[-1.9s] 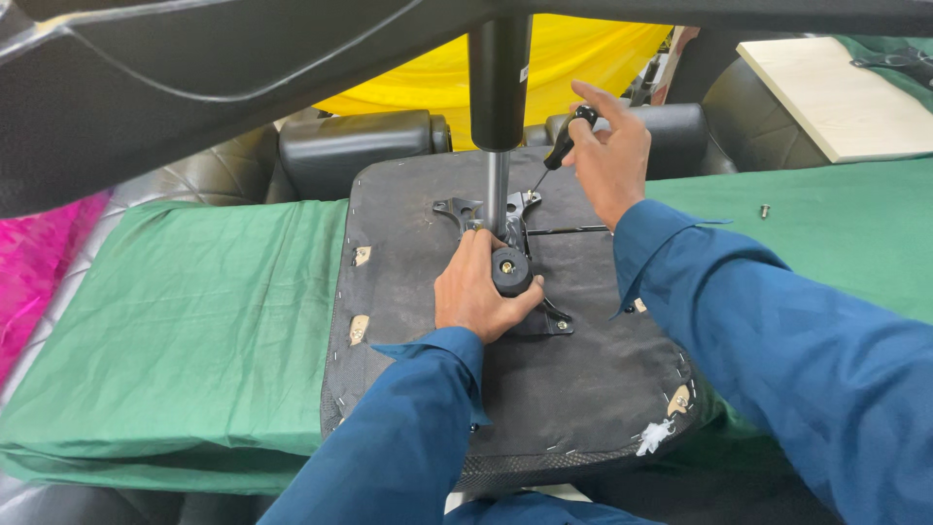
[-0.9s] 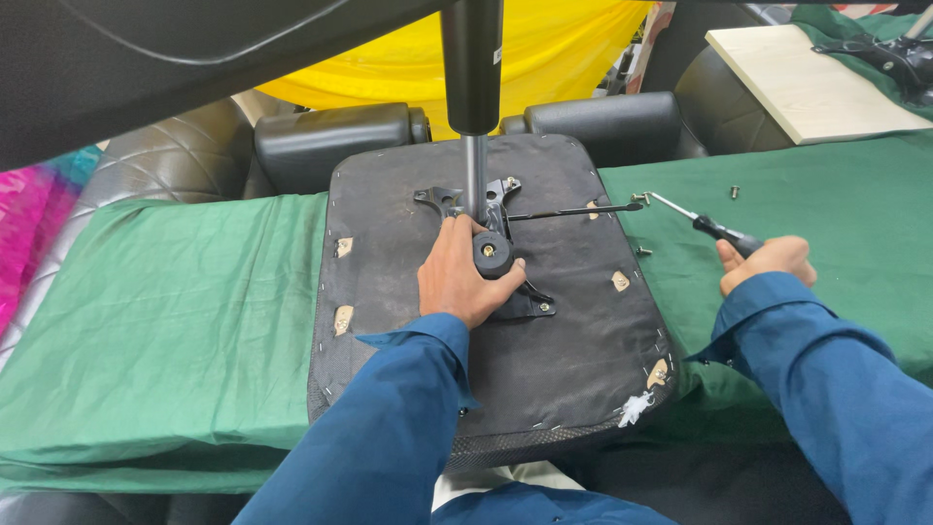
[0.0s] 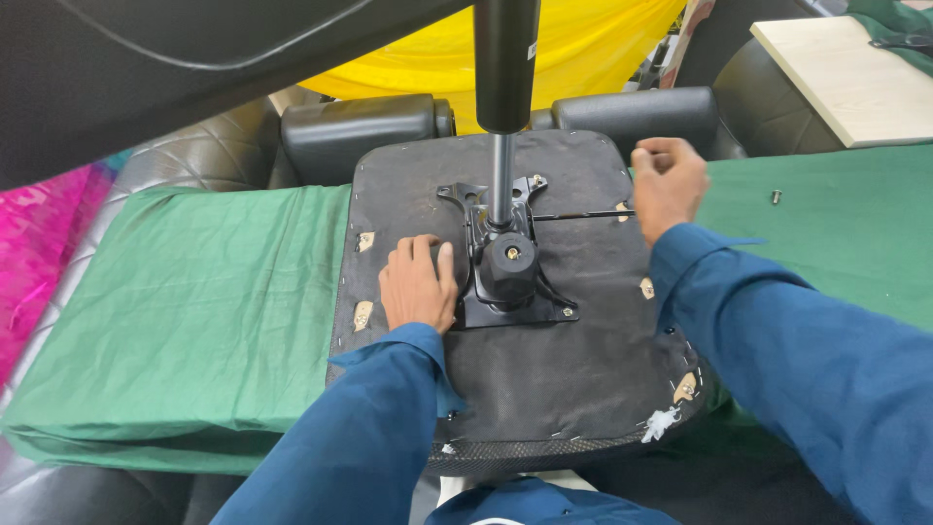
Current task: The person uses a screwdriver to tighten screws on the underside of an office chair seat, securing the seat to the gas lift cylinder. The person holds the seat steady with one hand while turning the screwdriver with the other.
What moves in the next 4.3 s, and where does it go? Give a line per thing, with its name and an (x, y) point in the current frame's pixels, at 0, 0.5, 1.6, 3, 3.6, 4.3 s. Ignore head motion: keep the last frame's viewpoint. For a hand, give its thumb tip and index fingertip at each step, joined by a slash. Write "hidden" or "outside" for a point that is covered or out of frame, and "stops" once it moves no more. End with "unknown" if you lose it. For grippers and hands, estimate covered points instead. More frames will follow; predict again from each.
left hand: (448, 251)/(437, 245) (448, 272)/(428, 237) stops
right hand: (641, 154)/(644, 148) (542, 171)/(552, 156) (538, 179)/(528, 177) (543, 181)/(528, 177) (535, 176)/(531, 174) (542, 179)/(532, 176)

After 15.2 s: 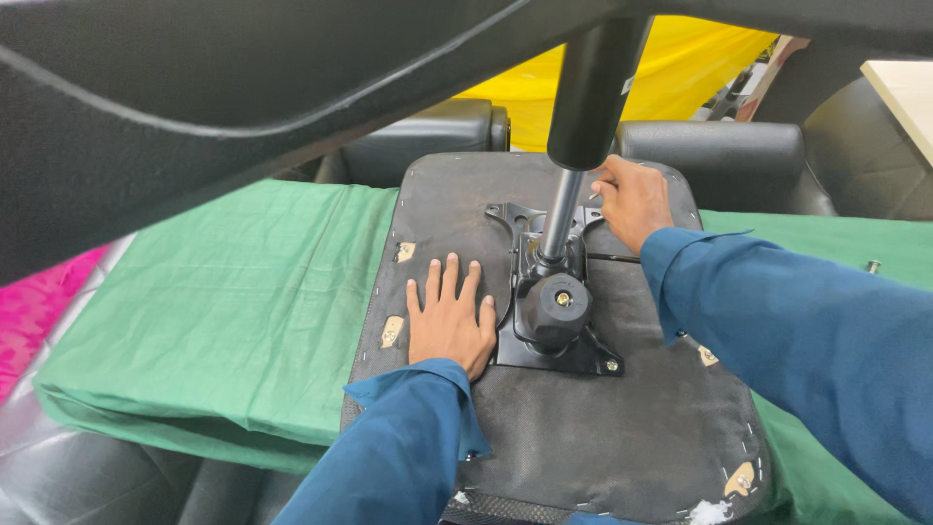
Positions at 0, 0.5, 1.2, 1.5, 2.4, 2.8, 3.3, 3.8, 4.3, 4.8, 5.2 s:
black-handled screwdriver: hidden hidden hidden hidden (773, 337) (814, 323) (872, 338) (762, 364) (723, 335) (675, 331) (670, 334)
silver screw: (595, 195) (622, 191) (652, 207) (719, 244) (810, 357) stops
left hand: (488, 303)/(473, 262) (486, 304)/(470, 263) (482, 301)/(466, 261) (480, 300)/(463, 260) (477, 297)/(462, 257) (479, 300)/(464, 261) (506, 266)/(498, 256) (602, 338)/(560, 286) (596, 333)/(559, 287) stops
right hand: (599, 184)/(595, 168) (621, 187)/(624, 165) (656, 210)/(663, 189) (717, 245)/(722, 224) (771, 365)/(796, 342) (835, 331)/(858, 326) outside (744, 349)/(807, 307) (713, 329)/(785, 276) (663, 324)/(713, 275) (655, 330)/(697, 276)

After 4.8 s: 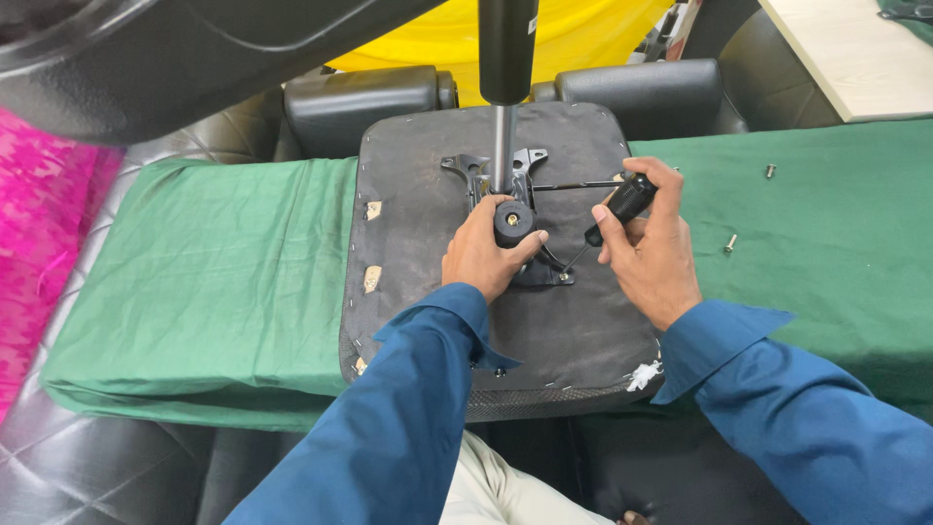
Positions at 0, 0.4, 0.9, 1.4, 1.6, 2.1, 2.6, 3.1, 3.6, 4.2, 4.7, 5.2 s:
black-handled screwdriver: (609, 219) (604, 219) (590, 222) (598, 227) (600, 230) (580, 230) (600, 227) (614, 223) (614, 219) (606, 218) stops
left hand: (545, 238)/(508, 205) (544, 235)/(508, 205) (530, 265)/(486, 215) (504, 331)/(459, 255) (502, 330)/(456, 260) (493, 326)/(450, 269) stops
right hand: (599, 215)/(633, 164) (592, 218)/(619, 165) (586, 196)/(591, 162) (601, 203)/(601, 173) (597, 204)/(600, 173) (574, 206)/(578, 180) (622, 199)/(611, 173) (647, 189)/(633, 164) (641, 180)/(634, 155) (632, 182)/(623, 156) stops

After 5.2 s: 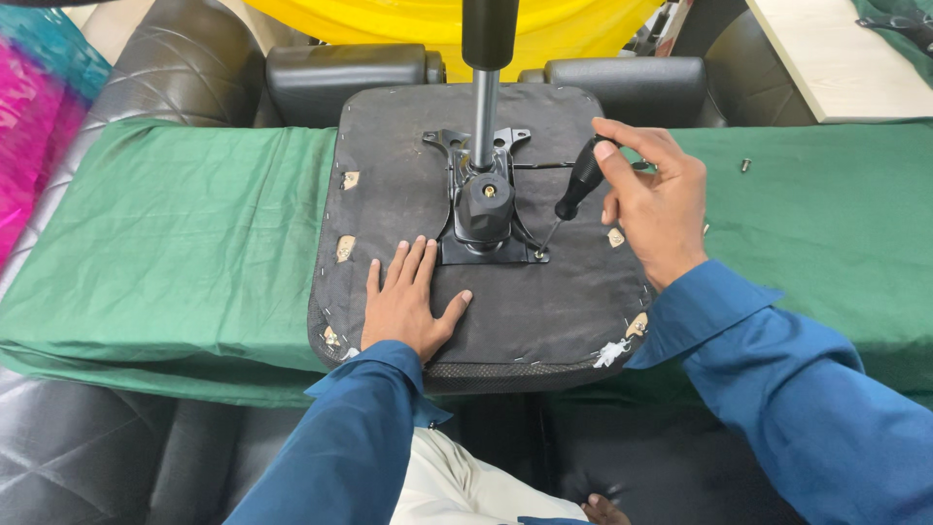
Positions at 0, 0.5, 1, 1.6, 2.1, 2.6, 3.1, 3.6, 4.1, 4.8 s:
right hand: (601, 153)/(596, 134) (592, 154)/(592, 134) (589, 156)/(588, 136) (610, 151)/(603, 137) (609, 147)/(601, 126) (618, 141)/(605, 129) (610, 142)/(602, 131) (608, 134)/(600, 129) (605, 135)/(604, 125) (604, 140)/(601, 124)

